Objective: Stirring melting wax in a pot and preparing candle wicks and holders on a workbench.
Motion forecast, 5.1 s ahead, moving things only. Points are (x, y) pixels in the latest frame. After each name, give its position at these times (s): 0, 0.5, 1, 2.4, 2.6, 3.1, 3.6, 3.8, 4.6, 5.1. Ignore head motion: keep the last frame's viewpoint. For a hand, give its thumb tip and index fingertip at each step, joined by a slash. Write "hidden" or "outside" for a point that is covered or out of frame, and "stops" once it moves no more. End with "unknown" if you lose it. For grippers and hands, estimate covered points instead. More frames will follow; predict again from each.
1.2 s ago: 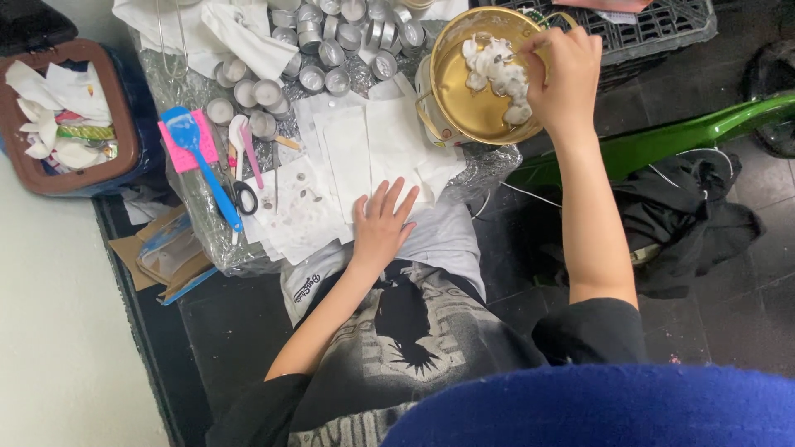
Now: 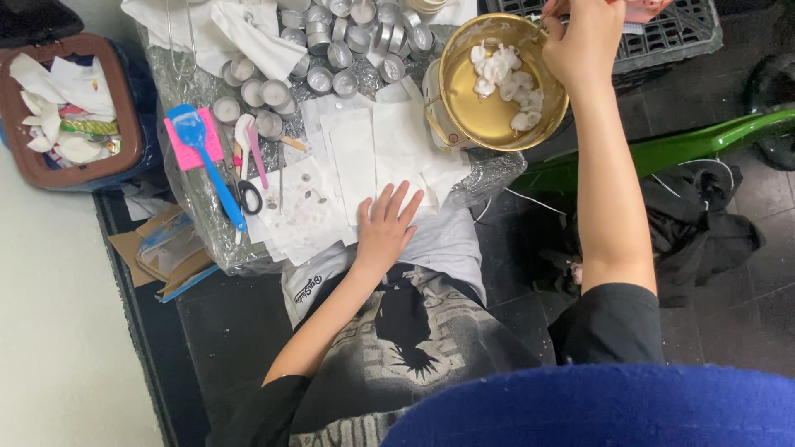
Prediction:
metal tweezers: (539, 19) (558, 27) (563, 40) (301, 180) (303, 179) (299, 170) (304, 169) (304, 167) (318, 160) (313, 166)
slim metal spatula: (281, 186) (281, 186) (281, 186) (281, 186) (281, 186) (281, 186) (281, 186) (281, 186) (261, 185) (271, 195)
small round metal wick tab: hidden (534, 43) hidden (286, 189) (285, 188) (287, 181) (286, 181) (289, 179) (294, 174) (287, 180)
left hand: (413, 227)/(419, 191) (412, 228)/(418, 192) (411, 227)/(418, 191) (406, 213)/(415, 190) (405, 212)/(414, 191) (407, 213)/(415, 189) (405, 235)/(405, 199) (365, 233)/(360, 220) (246, 208)/(241, 209) (257, 214)/(253, 213)
right hand: (555, 19)/(553, 15) (567, 31)/(570, 27) (581, 44)/(572, 50) (307, 181)/(303, 176) (308, 183)/(302, 177) (299, 178)/(291, 173) (304, 177)/(303, 168) (305, 176)/(303, 166) (319, 165)/(319, 157) (314, 171)/(314, 161)

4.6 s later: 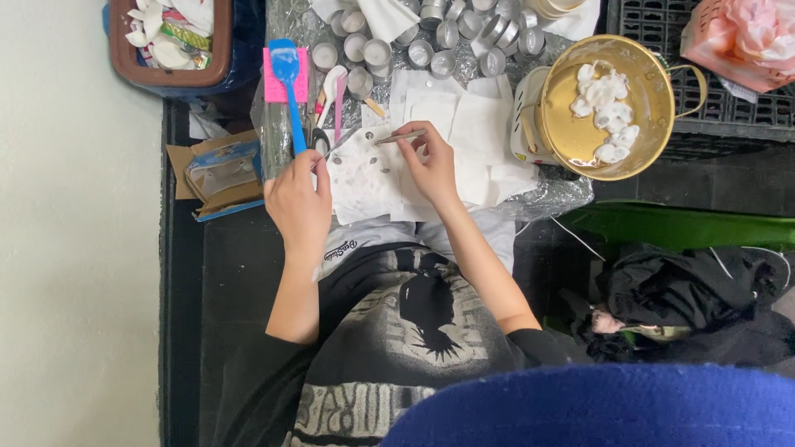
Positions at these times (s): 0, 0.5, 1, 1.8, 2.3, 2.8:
metal tweezers: (400, 137) (393, 140) (405, 137) (609, 220) (592, 219) (643, 136)
slim metal spatula: (339, 144) (345, 157) (338, 147) (354, 108) (362, 114) (361, 111)
left hand: (323, 162)/(319, 161) (331, 171)/(328, 169) (321, 168)/(316, 167) (343, 103)/(337, 106) (332, 112)/(324, 101) (444, 212)/(444, 187)
right hand: (400, 141)/(402, 133) (393, 146)/(396, 136) (409, 143)/(410, 134) (596, 212)/(605, 211) (588, 213)/(597, 213) (642, 135)/(656, 127)

